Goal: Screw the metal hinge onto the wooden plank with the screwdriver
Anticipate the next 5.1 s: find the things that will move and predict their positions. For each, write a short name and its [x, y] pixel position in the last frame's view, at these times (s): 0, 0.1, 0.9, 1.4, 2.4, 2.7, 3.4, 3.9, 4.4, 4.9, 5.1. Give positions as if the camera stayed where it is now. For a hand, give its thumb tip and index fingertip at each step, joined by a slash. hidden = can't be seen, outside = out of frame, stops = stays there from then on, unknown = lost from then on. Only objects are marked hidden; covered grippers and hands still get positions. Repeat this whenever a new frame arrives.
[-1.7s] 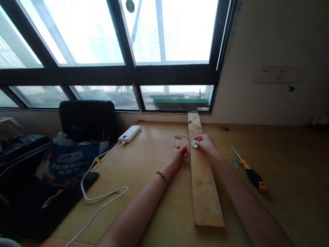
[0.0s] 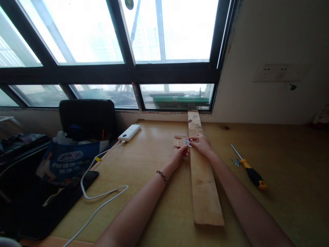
small silver screw: [232, 161] [232, 161] [224, 157] [220, 154] [188, 140] [189, 140] [189, 141] [188, 141] hidden hidden hidden
right hand: [190, 142]/[189, 139] [190, 142]/[189, 138] [230, 157]/[231, 159] [220, 153]/[219, 152] [189, 138]/[189, 137] [188, 138]/[189, 138] [188, 139]/[188, 138] [189, 140]/[189, 137] [241, 153]/[239, 153] [237, 160]/[236, 160] [235, 160]/[233, 160]

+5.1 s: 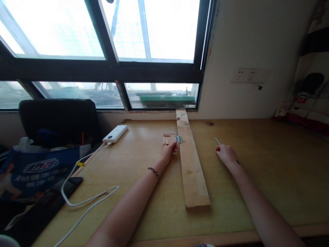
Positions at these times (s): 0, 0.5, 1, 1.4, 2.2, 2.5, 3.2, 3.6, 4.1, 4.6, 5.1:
black and yellow screwdriver: [228, 152] [228, 152] [228, 152] [228, 152] [228, 152] [228, 152] [228, 152] [228, 152] [228, 152] [228, 152] [233, 158]
small silver screw: [216, 152] [204, 147] [181, 137] [179, 137] hidden hidden hidden hidden hidden hidden hidden
left hand: [177, 141]/[177, 145] [177, 142]/[177, 145] [177, 142]/[177, 143] [176, 142]/[177, 143] [176, 141]/[174, 146] [164, 139]/[167, 143] [167, 140]/[164, 140] [168, 142]/[167, 142] [169, 142]/[166, 143] [168, 141]/[165, 141] [167, 141]/[163, 140]
right hand: [218, 151]/[217, 151] [205, 147]/[203, 147] [180, 136]/[181, 135] [180, 136]/[180, 135] [176, 145]/[178, 127] [176, 146]/[178, 127] [177, 146]/[176, 130] [175, 147]/[176, 129] [175, 144]/[178, 129] [227, 148]/[230, 143] [229, 157]/[232, 150]

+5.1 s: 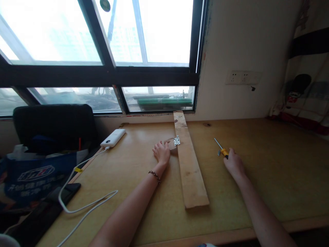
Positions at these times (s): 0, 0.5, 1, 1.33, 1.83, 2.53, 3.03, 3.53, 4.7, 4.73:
black and yellow screwdriver: [228, 157] [208, 158] [176, 141] [145, 129] [150, 135] [156, 142] [150, 134] [156, 121] [162, 123] [162, 123]
left hand: [165, 143]/[161, 142] [186, 152]/[192, 145] [181, 136]/[183, 135] [154, 123]/[155, 127] unknown
right hand: [227, 157]/[229, 150] [211, 155]/[212, 149] [196, 156]/[198, 144] [175, 150]/[176, 127] [176, 149]/[175, 129] [175, 149]/[175, 129] [174, 148]/[176, 130] [174, 149]/[177, 131] [174, 148]/[175, 135] [174, 148]/[175, 135]

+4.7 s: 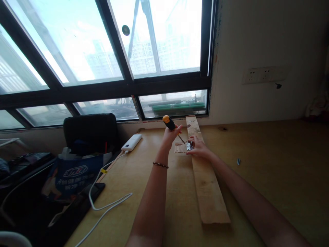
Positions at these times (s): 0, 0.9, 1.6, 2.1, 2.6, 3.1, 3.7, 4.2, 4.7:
left hand: [183, 125]/[179, 129] [185, 127]/[181, 127] [187, 127]/[181, 125] [184, 128]/[181, 124] [184, 127]/[182, 125] [185, 128]/[184, 127] [191, 127]/[183, 130] [186, 125]/[178, 126] [185, 127]/[174, 120]

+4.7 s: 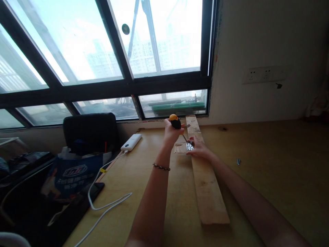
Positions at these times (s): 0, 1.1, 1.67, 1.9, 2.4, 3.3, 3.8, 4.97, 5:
left hand: [185, 127]/[174, 120] [191, 127]/[181, 125] [189, 127]/[180, 125] [187, 128]/[181, 124] [189, 126]/[183, 124] [188, 128]/[179, 122] [188, 129]/[181, 120] [189, 128]/[185, 125] [188, 128]/[185, 125]

